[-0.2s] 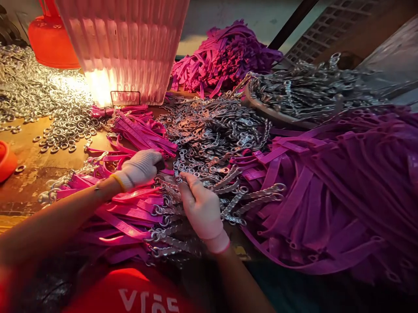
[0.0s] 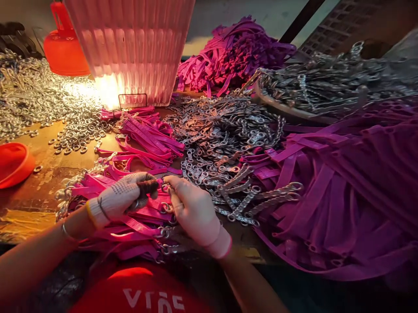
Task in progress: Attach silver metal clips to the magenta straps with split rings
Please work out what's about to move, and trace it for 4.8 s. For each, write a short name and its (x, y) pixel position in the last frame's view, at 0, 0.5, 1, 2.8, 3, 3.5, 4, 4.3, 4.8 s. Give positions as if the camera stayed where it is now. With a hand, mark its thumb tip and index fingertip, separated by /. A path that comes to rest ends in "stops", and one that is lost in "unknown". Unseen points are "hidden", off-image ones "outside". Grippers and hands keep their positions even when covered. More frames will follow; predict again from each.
magenta strap: (136, 162) (133, 177) (130, 180) hidden hidden hidden hidden hidden hidden
silver metal clip: (172, 190) (162, 197) (160, 191) hidden hidden hidden hidden hidden hidden
silver metal clip: hidden hidden hidden (221, 188) (183, 192) (154, 193) (162, 204) (194, 183) (173, 185)
split ring: (164, 185) (156, 191) (154, 187) hidden hidden hidden hidden hidden hidden
split ring: hidden hidden hidden (151, 199) (150, 200) (146, 192) (156, 201) (191, 177) (166, 179)
left hand: (155, 184)/(154, 193) (150, 203)/(152, 206) (147, 208)/(154, 206) (145, 188)/(152, 181) (148, 193)/(153, 182) (139, 195)/(143, 200) (154, 199)/(149, 206) (169, 174)/(167, 178) (159, 174)/(158, 180)
right hand: (173, 189)/(164, 182) (163, 197)/(157, 190) (160, 194)/(158, 189) (219, 188)/(217, 184) (183, 192)/(179, 181) (153, 196)/(150, 183) (157, 205)/(162, 209) (188, 181)/(187, 180) (175, 187)/(167, 177)

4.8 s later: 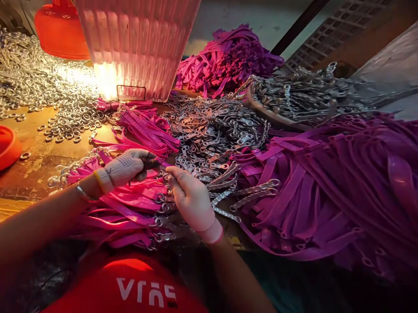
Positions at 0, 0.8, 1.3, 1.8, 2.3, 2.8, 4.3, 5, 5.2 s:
magenta strap: (140, 151) (119, 175) (125, 173) (123, 191) hidden hidden hidden hidden hidden
silver metal clip: (170, 177) (162, 188) (154, 194) hidden hidden hidden hidden hidden hidden
silver metal clip: hidden hidden hidden hidden (209, 191) (153, 191) (186, 186) (161, 182) (160, 182)
split ring: (164, 171) (155, 186) (149, 189) hidden hidden hidden hidden hidden hidden
split ring: hidden hidden hidden hidden (137, 193) (146, 188) (183, 179) (156, 177) (155, 179)
left hand: (157, 167)/(156, 172) (148, 193)/(146, 196) (138, 196)/(143, 202) (104, 175)/(111, 163) (141, 192)/(146, 191) (150, 192)/(144, 202) unknown
right hand: (172, 179)/(164, 170) (159, 188)/(155, 178) (152, 199)/(158, 197) (214, 204)/(206, 199) (214, 192)/(212, 188) (151, 192)/(144, 184) (187, 181)/(179, 178) (163, 185)/(158, 178) (160, 184)/(155, 175)

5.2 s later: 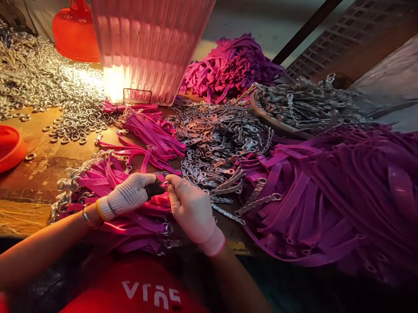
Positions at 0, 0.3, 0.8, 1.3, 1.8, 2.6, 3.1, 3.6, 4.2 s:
magenta strap: (146, 157) (144, 160) (133, 175) (139, 179) hidden hidden hidden hidden hidden
magenta strap: hidden hidden hidden hidden (132, 154) (132, 154) (129, 149) (143, 151) (141, 167)
silver metal clip: (170, 185) (168, 192) (186, 195) hidden hidden hidden hidden hidden hidden
silver metal clip: hidden hidden hidden hidden (224, 183) (164, 205) (180, 190) (176, 182) (172, 190)
split ring: (165, 183) (164, 190) (180, 193) hidden hidden hidden hidden hidden hidden
split ring: hidden hidden hidden hidden (157, 196) (159, 203) (175, 185) (170, 180) (168, 187)
right hand: (170, 188)/(165, 178) (167, 197)/(167, 189) (166, 199)/(176, 198) (222, 192)/(219, 189) (223, 193)/(218, 190) (161, 206)/(162, 210) (182, 192)/(179, 182) (179, 183)/(170, 174) (174, 193)/(169, 183)

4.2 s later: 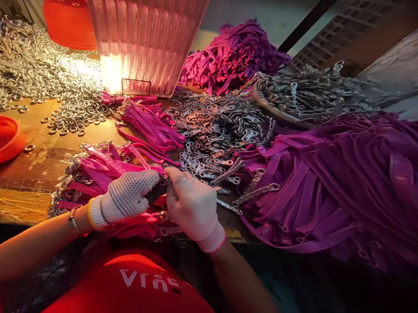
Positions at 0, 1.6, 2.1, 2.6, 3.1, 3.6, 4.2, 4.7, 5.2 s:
magenta strap: hidden hidden (144, 150) (144, 150) (144, 150) (144, 150) (138, 146) (141, 145) (127, 152)
silver metal clip: hidden hidden (221, 181) (174, 180) (155, 193) (206, 185) (216, 168) (164, 173) (189, 187)
split ring: hidden hidden hidden (153, 189) (144, 189) (164, 184) (204, 158) (158, 170) (156, 179)
right hand: (170, 181)/(165, 172) (212, 191)/(204, 182) (221, 183)/(219, 181) (176, 182)/(168, 175) (158, 196)/(144, 194) (164, 188)/(168, 196) (210, 163)/(203, 155) (163, 174)/(156, 166) (158, 186)/(154, 171)

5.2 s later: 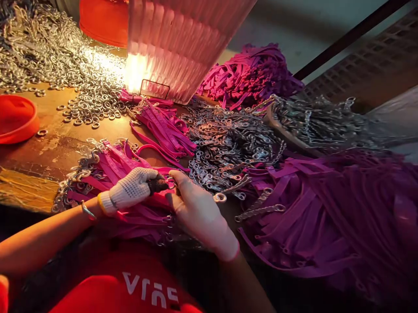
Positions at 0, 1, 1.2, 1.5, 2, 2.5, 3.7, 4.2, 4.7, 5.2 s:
magenta strap: (144, 150) (144, 177) (156, 188) hidden hidden hidden hidden hidden hidden hidden
silver metal clip: (202, 194) (202, 206) hidden hidden hidden hidden hidden hidden hidden hidden
silver metal clip: hidden hidden (211, 202) (206, 199) (189, 214) (182, 187) (205, 201) (203, 201) (199, 200) (196, 201)
split ring: hidden hidden hidden hidden (184, 177) (176, 184) (212, 164) (205, 165) (203, 165) (200, 166)
left hand: (163, 186)/(163, 192) (123, 189)/(132, 173) (153, 177)/(158, 165) (189, 185)/(189, 165) (185, 180)/(186, 162) (177, 185)/(183, 171) (199, 161)/(201, 161) (183, 167)/(181, 165) (179, 165)/(178, 163) (189, 170)/(185, 168)
right hand: (171, 188)/(168, 172) (214, 221)/(214, 206) (208, 207)/(205, 197) (213, 198)/(208, 192) (187, 183)/(186, 169) (180, 189)/(173, 182) (218, 169)/(205, 174) (210, 168)/(202, 162) (207, 167)/(201, 162) (205, 169)/(201, 163)

